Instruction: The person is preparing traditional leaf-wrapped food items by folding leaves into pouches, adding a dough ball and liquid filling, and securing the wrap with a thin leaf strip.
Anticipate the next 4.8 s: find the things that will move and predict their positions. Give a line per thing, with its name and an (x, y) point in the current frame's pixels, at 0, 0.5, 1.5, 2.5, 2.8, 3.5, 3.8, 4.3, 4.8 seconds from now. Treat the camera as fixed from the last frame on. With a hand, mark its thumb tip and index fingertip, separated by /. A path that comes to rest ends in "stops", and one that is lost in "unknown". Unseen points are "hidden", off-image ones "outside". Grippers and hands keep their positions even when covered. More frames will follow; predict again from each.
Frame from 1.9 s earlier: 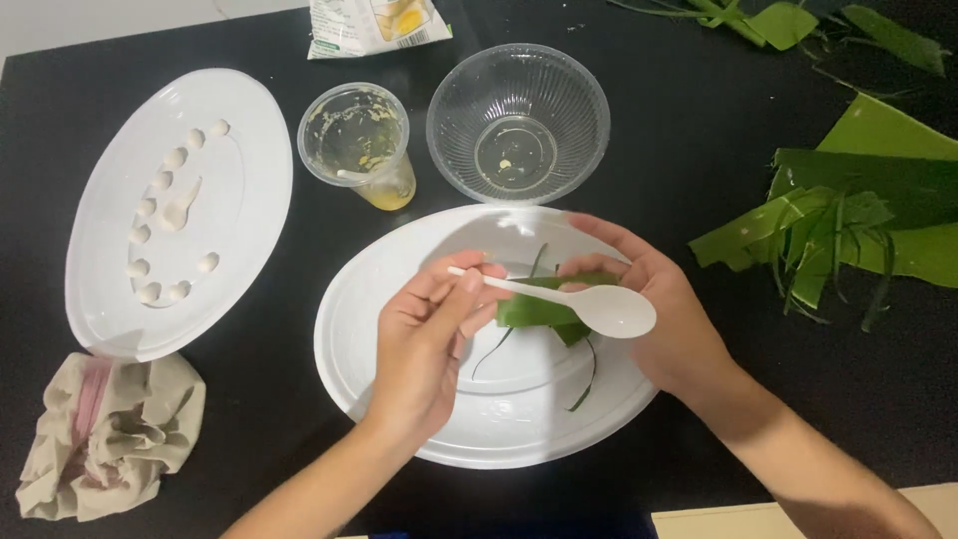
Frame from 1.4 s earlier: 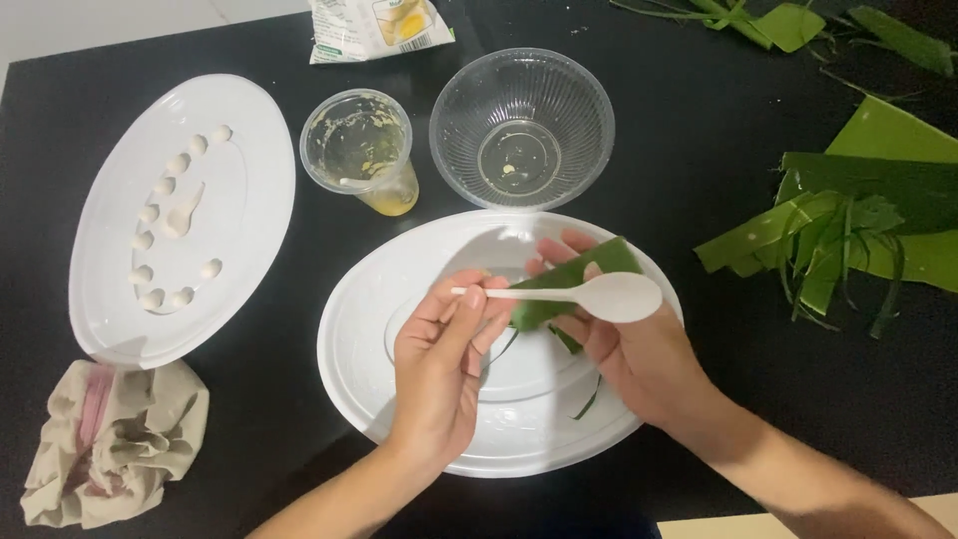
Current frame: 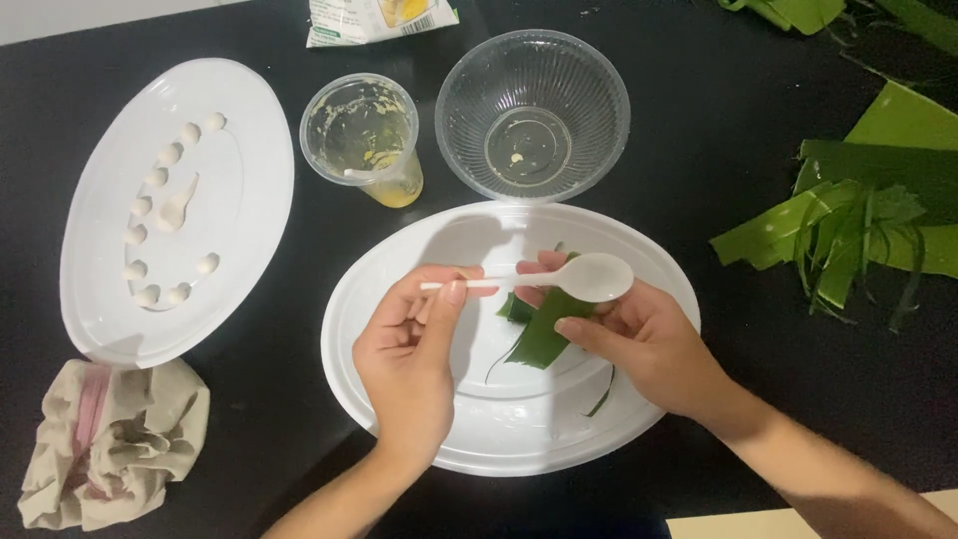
white plastic spoon: (539, 280) (470, 240) (509, 271) (495, 266) (507, 267) (437, 236) (463, 261) (499, 278) (499, 277)
rectangular green leaf strip: (557, 317) (571, 294) (566, 305) (566, 304) (559, 312) (562, 306) (565, 306) (562, 310) (557, 315)
left hand: (455, 285)/(469, 280) (385, 258)/(391, 246) (430, 270)/(437, 260) (418, 257)/(427, 257) (429, 268)/(436, 257) (346, 252)/(341, 234) (381, 258)/(375, 239) (425, 282)/(428, 268) (424, 282)/(427, 262)
right hand: (561, 327)/(539, 259) (574, 301)/(551, 244) (573, 321)/(549, 249) (577, 317)/(553, 252) (570, 327)/(542, 262) (571, 321)/(540, 258) (575, 321)/(547, 260) (572, 324)/(544, 259) (568, 329)/(537, 266)

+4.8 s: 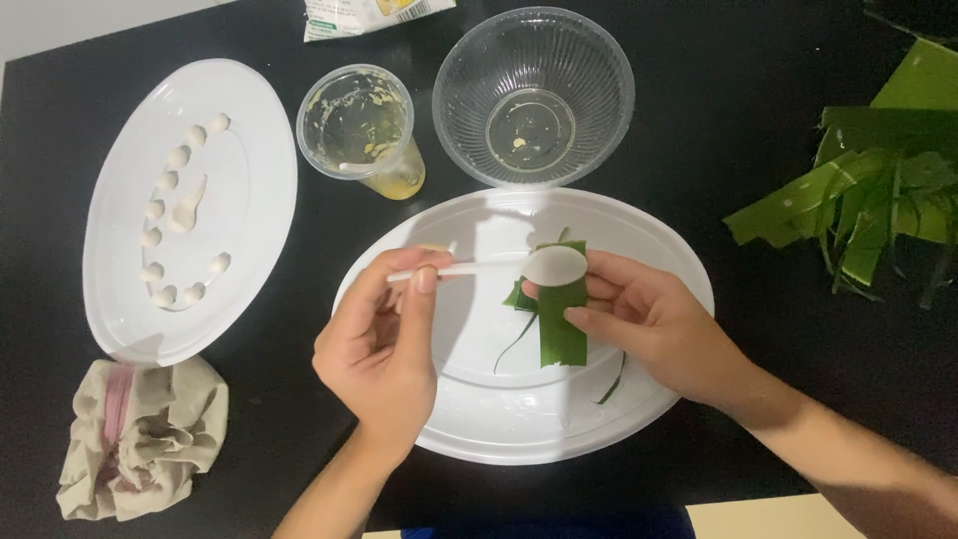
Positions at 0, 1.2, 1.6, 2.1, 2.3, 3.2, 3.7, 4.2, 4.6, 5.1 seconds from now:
white plastic spoon: (498, 268) (469, 255) (486, 260) (486, 265) (463, 250) (403, 271) (426, 274) (412, 276) (415, 286) (430, 283)
rectangular green leaf strip: (563, 304) (572, 299) (570, 302) (568, 302) (568, 298) (501, 312) (513, 311) (516, 310) (516, 310) (510, 318)
left hand: (424, 276)/(425, 255) (387, 255)/(380, 230) (408, 260)/(402, 237) (404, 261)/(405, 244) (384, 254)/(373, 232) (322, 282)/(315, 259) (344, 282)/(338, 260) (329, 291)/(320, 269) (338, 302)/(328, 282) (350, 300)/(346, 284)
right hand: (573, 318)/(542, 254) (581, 307)/(549, 248) (581, 313)/(551, 248) (580, 314)/(550, 249) (580, 314)/(550, 249) (508, 320)/(551, 337) (521, 321)/(495, 274) (522, 320)/(498, 267) (524, 320)/(499, 265) (519, 330)/(490, 281)

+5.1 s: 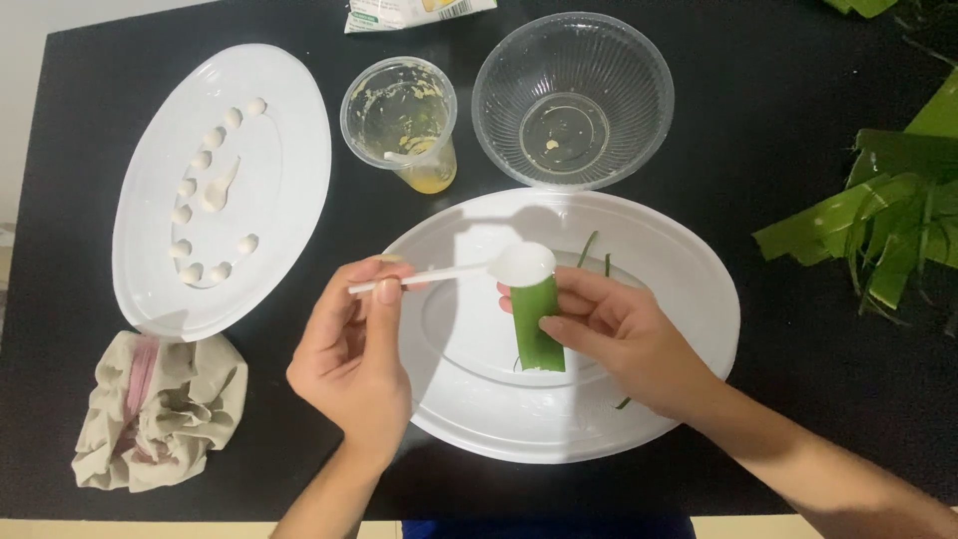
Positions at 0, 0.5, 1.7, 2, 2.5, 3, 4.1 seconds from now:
white plastic spoon: (464, 273) (458, 276) (464, 288) (458, 282) (475, 289) (428, 283) (484, 121)
left hand: (385, 283)/(382, 267) (377, 286)/(373, 267) (388, 286)/(382, 264) (381, 290)/(375, 266) (402, 296)/(404, 278) (349, 290)/(336, 266) (423, 152)/(430, 138)
right hand: (545, 325)/(517, 276) (548, 322)/(519, 275) (552, 324)/(528, 259) (552, 324)/(530, 262) (553, 324)/(529, 263) (554, 321)/(530, 259) (553, 333)/(522, 276)

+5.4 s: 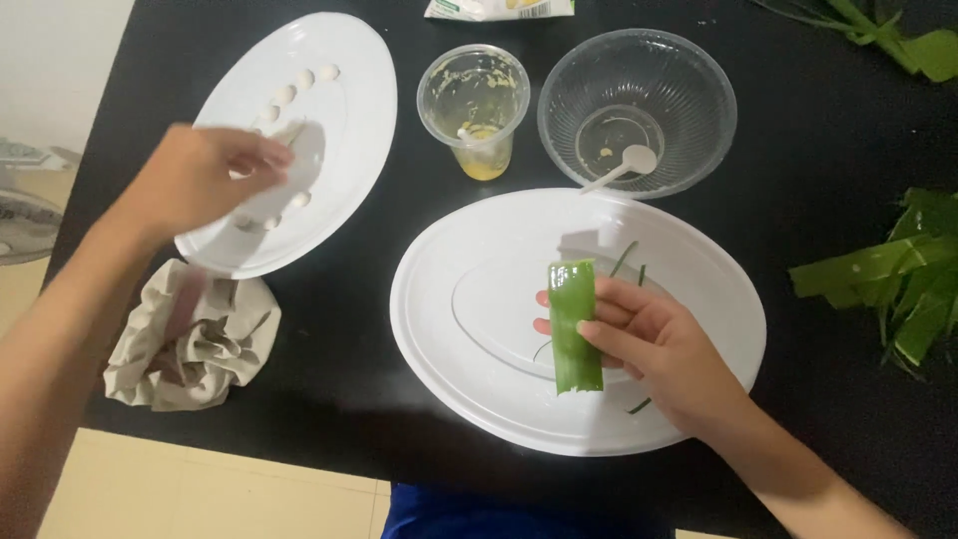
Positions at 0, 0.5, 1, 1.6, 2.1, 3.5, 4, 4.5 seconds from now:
small white dough ball: (299, 199) (297, 199) (495, 236) (571, 271) (583, 289) (582, 291) (580, 296) (575, 296)
left hand: (281, 178)/(287, 160) (298, 202)/(294, 182) (489, 251)/(500, 226) (567, 285)/(571, 256) (574, 294)/(582, 265) (574, 295)/(572, 265) (578, 303)/(575, 268) (573, 296)/(568, 260)
right hand: (584, 330)/(562, 279) (588, 319)/(566, 262) (583, 315)/(561, 267) (577, 311)/(558, 263) (582, 297)/(568, 276) (584, 294)/(569, 293) (583, 296)/(566, 298) (572, 308)/(563, 296)

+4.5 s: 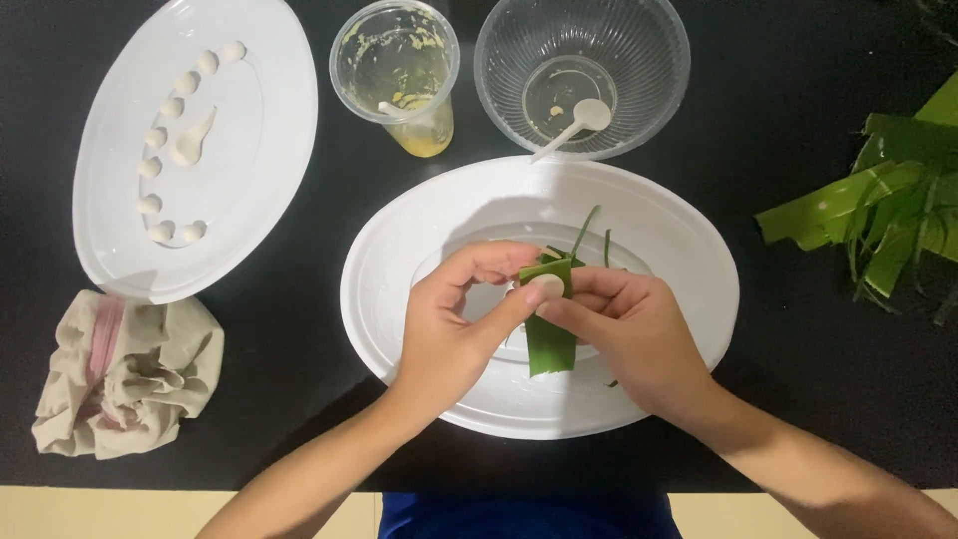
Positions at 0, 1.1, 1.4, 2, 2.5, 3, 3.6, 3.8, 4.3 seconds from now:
rectangular green leaf strip: (549, 317) (554, 322) (555, 323) (547, 326) stops
right hand: (545, 298)/(535, 284) (556, 285)/(538, 283) (551, 288)/(535, 288) (538, 304)/(525, 288) (535, 315)/(525, 296) (559, 282)/(534, 293) (541, 303)/(526, 288) (543, 307)/(525, 289) (563, 279)/(526, 286)

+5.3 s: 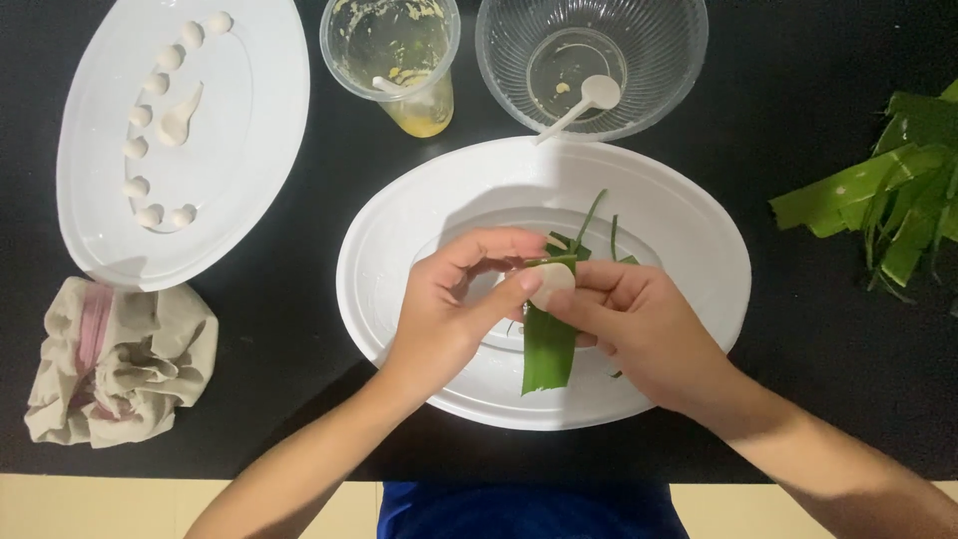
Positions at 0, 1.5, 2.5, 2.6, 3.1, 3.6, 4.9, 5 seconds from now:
small white dough ball: (551, 283) (549, 282) (553, 269) (551, 267) (557, 265) (547, 275) stops
white plastic spoon: (395, 88) (395, 88) (395, 88) (395, 88) (374, 46) (386, 47) stops
left hand: (548, 276)/(546, 241) (563, 292)/(549, 243) (397, 125)/(328, 59) (420, 98)/(363, 45) outside/(353, 26) outside/(354, 19) outside/(334, 7) outside/(327, 13)
right hand: (544, 297)/(523, 277) (560, 263)/(523, 290) (555, 307)/(523, 260) (553, 304)/(524, 254) (559, 298)/(529, 257) (550, 304)/(519, 268) (548, 312)/(519, 271) (548, 312)/(518, 271)

